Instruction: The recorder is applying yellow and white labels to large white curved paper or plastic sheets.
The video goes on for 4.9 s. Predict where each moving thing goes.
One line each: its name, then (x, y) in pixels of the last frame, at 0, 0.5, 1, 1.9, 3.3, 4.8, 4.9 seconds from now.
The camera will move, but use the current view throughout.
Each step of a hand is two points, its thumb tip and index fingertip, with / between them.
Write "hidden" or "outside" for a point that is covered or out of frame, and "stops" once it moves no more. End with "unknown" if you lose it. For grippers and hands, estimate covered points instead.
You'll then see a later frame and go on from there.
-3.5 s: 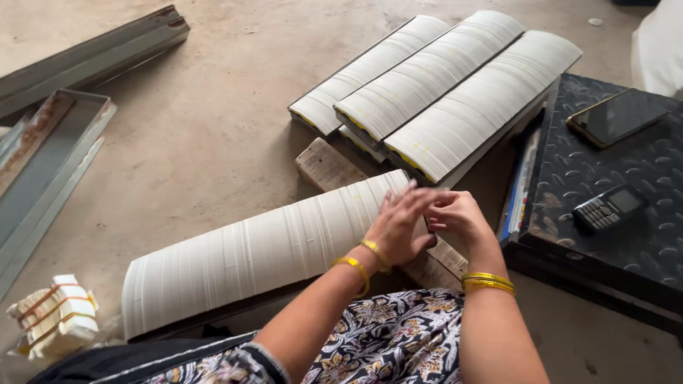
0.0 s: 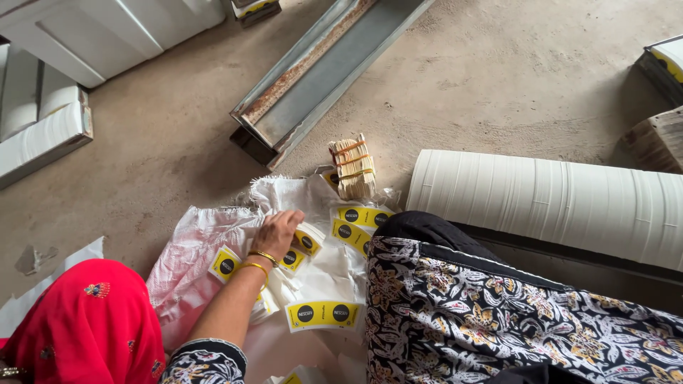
small stack of yellow and white curved labels: (303, 239) (302, 236) (300, 235) (391, 271) (413, 270) (424, 278) (436, 277)
left hand: (290, 225)/(299, 216) (287, 227)/(300, 213) (283, 227)/(293, 222) (301, 275)/(321, 240) (398, 213)/(398, 205) (383, 277)/(408, 264) (398, 275)/(420, 264)

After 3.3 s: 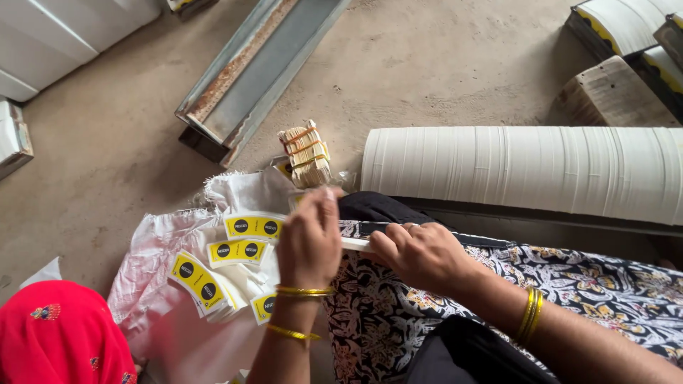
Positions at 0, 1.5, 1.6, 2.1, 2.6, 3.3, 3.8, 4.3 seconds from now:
small stack of yellow and white curved labels: (357, 244) (366, 250) (375, 246) (495, 238) outside outside outside outside
left hand: (332, 191)/(336, 185) (328, 254)/(348, 238) (340, 250)/(359, 236) (457, 214)/(480, 200) (655, 190)/(682, 157) outside outside outside
right hand: (371, 252)/(386, 244) (380, 262)/(396, 245) (388, 259)/(393, 233) (502, 235)/(504, 218) outside outside outside outside

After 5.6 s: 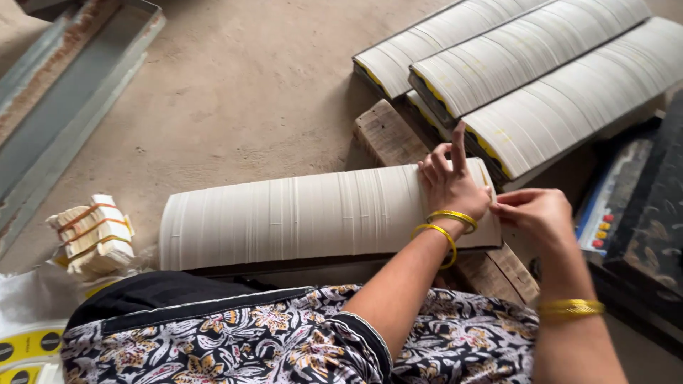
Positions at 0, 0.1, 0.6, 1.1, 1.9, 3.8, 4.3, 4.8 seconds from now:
small stack of yellow and white curved labels: (492, 198) (494, 203) (498, 206) (495, 209) (504, 210) hidden hidden hidden
small stack of yellow and white curved labels: hidden hidden hidden hidden hidden (72, 309) (71, 310) (48, 317)
left hand: (492, 192)/(459, 123) (491, 193)/(459, 125) (497, 231)/(504, 178) (502, 241)/(514, 199) (501, 263)/(503, 222) (67, 314)/(67, 294) (45, 312)/(65, 285) (9, 333)/(35, 315)
right hand: (496, 204)/(498, 204) (491, 204)/(496, 202) (508, 197)/(506, 197) (505, 218)/(501, 217) (513, 208)/(508, 204) unknown

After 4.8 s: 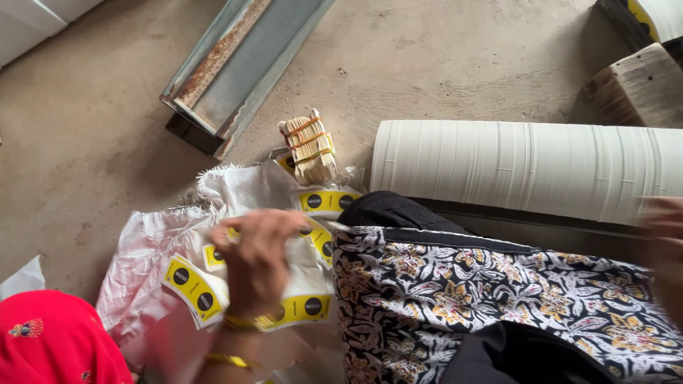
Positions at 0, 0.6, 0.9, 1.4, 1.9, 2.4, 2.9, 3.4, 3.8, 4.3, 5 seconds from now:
small stack of yellow and white curved labels: (309, 224) (356, 250) (357, 249) (358, 253) (359, 256) (390, 253) (375, 253) (362, 247) (581, 219) outside outside
left hand: (285, 229)/(302, 220) (297, 275)/(318, 231) (277, 281)/(289, 233) (364, 216)/(362, 205) (245, 247)/(261, 209) (331, 259)/(359, 245) (340, 257)/(363, 243) (353, 240)/(355, 236) (445, 214)/(422, 176) outside outside
right hand: (640, 268)/(621, 223) (396, 265)/(379, 230) (397, 266)/(381, 236) (396, 267)/(383, 245) (378, 269)/(393, 254) (424, 261)/(431, 252) (406, 267)/(389, 257) (392, 259)/(388, 246) (595, 208)/(589, 194) outside outside

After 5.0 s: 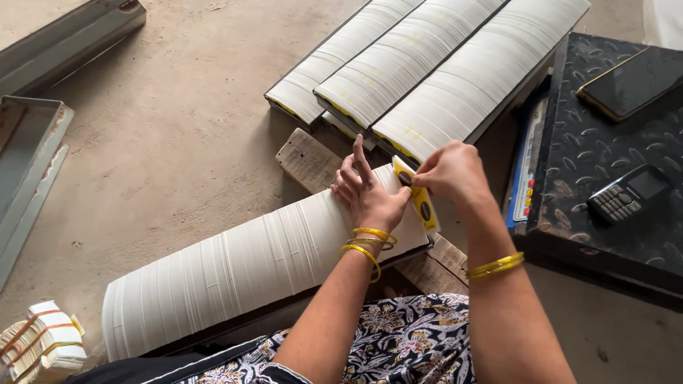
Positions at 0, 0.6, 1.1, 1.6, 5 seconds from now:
left hand: (410, 191)/(355, 137) (411, 188)/(354, 138) (413, 180)/(358, 130) (413, 176)/(355, 128) outside
right hand: (414, 181)/(419, 175) (410, 185)/(416, 182) (424, 194)/(426, 190) (423, 191)/(425, 188) (317, 327)/(303, 306)

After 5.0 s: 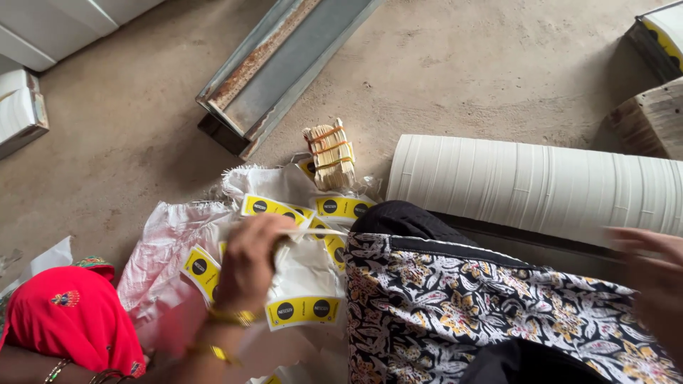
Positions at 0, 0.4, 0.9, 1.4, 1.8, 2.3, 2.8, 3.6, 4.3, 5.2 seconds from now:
small stack of yellow and white curved labels: (307, 231) (366, 263) (370, 264) (389, 273) (416, 288) (374, 272) (377, 271) (386, 272) (385, 264) (371, 271)
left hand: (282, 236)/(290, 223) (318, 273)/(314, 240) (320, 297)/(333, 248) (415, 264)/(390, 226) (392, 248)/(383, 230) (315, 239)/(339, 223) (315, 280)/(319, 227) (354, 275)/(371, 256) (362, 267)/(369, 258) (369, 270)/(370, 261)
right hand: (632, 262)/(618, 236) (407, 282)/(392, 241) (405, 280)/(392, 248) (413, 285)/(412, 254) (493, 259)/(425, 245) (406, 290)/(408, 270) (414, 287)/(404, 259) (405, 279)/(411, 260) (402, 275)/(418, 260) (402, 281)/(404, 268)

